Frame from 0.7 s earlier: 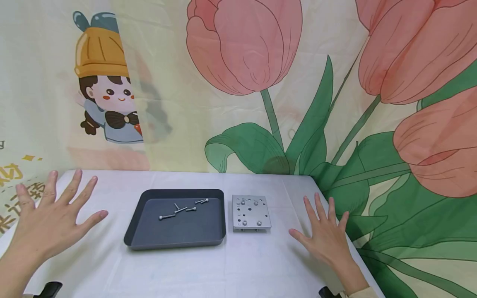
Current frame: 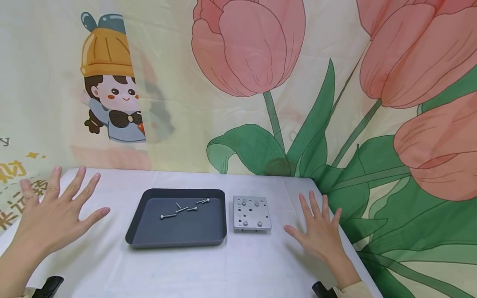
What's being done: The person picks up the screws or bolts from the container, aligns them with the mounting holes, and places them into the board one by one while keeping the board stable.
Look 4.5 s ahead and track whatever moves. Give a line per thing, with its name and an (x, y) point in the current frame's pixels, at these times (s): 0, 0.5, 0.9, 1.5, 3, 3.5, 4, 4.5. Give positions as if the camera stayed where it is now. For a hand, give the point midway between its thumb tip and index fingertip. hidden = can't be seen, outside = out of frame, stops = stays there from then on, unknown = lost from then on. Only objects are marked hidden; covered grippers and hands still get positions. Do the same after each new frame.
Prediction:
left hand: (100, 193) (113, 184) (135, 176) (168, 176) (205, 200) (203, 203) (206, 205) (206, 200)
right hand: (293, 211) (287, 207) (285, 206) (278, 213) (264, 222) stops

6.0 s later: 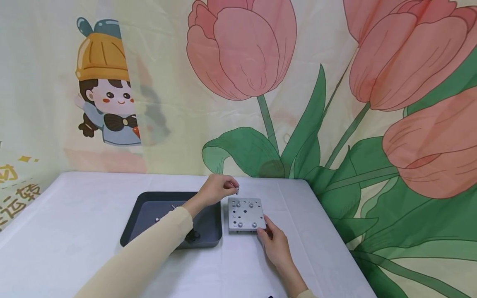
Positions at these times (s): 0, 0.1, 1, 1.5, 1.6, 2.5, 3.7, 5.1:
silver screw: (237, 191) (240, 192) (252, 196) (255, 199) stops
left hand: (236, 191) (238, 191) (251, 195) (253, 197) (254, 197) (255, 200) (203, 195) (193, 210)

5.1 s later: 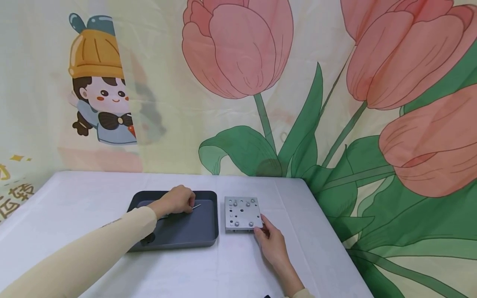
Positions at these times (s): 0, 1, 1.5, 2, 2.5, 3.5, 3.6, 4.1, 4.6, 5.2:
silver screw: (196, 207) (197, 201) (199, 199) (215, 196) (231, 196) (242, 198) stops
left hand: (189, 210) (194, 199) (198, 197) (213, 193) (231, 192) (242, 195) (242, 196) (242, 198) (241, 200) (237, 195)

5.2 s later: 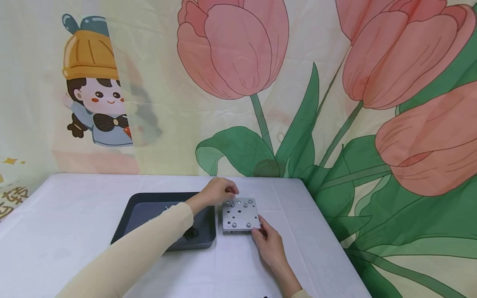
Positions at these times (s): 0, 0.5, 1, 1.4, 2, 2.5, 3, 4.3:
silver screw: (182, 211) (182, 211) (182, 211) (182, 211) (184, 211) (185, 209) hidden (207, 196)
left hand: (234, 196) (211, 189) (189, 196) (181, 208) (183, 213) (183, 212) (183, 210) (205, 195)

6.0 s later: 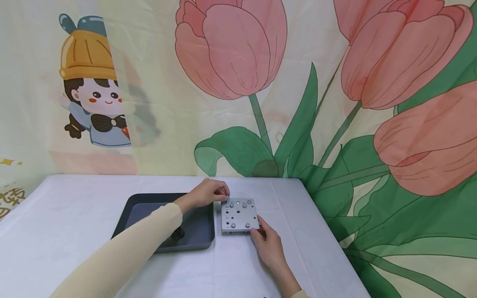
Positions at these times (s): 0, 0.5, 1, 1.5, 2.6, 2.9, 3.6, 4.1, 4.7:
silver screw: (169, 214) (169, 214) (169, 214) (169, 214) (170, 214) (170, 211) (174, 210) (188, 205) (214, 202)
left hand: (226, 199) (225, 200) (218, 195) (180, 198) (162, 217) (163, 212) (172, 207) (186, 202) (213, 200)

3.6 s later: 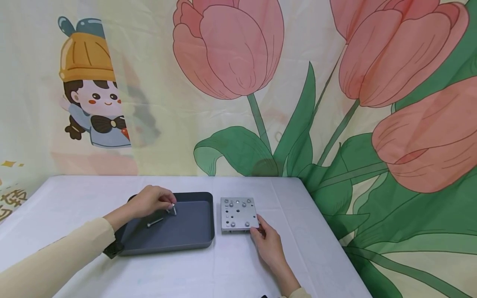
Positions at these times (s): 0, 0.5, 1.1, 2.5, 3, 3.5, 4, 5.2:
silver screw: (174, 209) (188, 204) (214, 202) (227, 210) stops
short silver screw: (166, 210) (166, 210) (166, 210) (166, 210) (166, 210) (166, 210) (166, 210) (177, 201)
left hand: (172, 206) (186, 201) (213, 200) (226, 210) (222, 206) (181, 198) (165, 210) (174, 206)

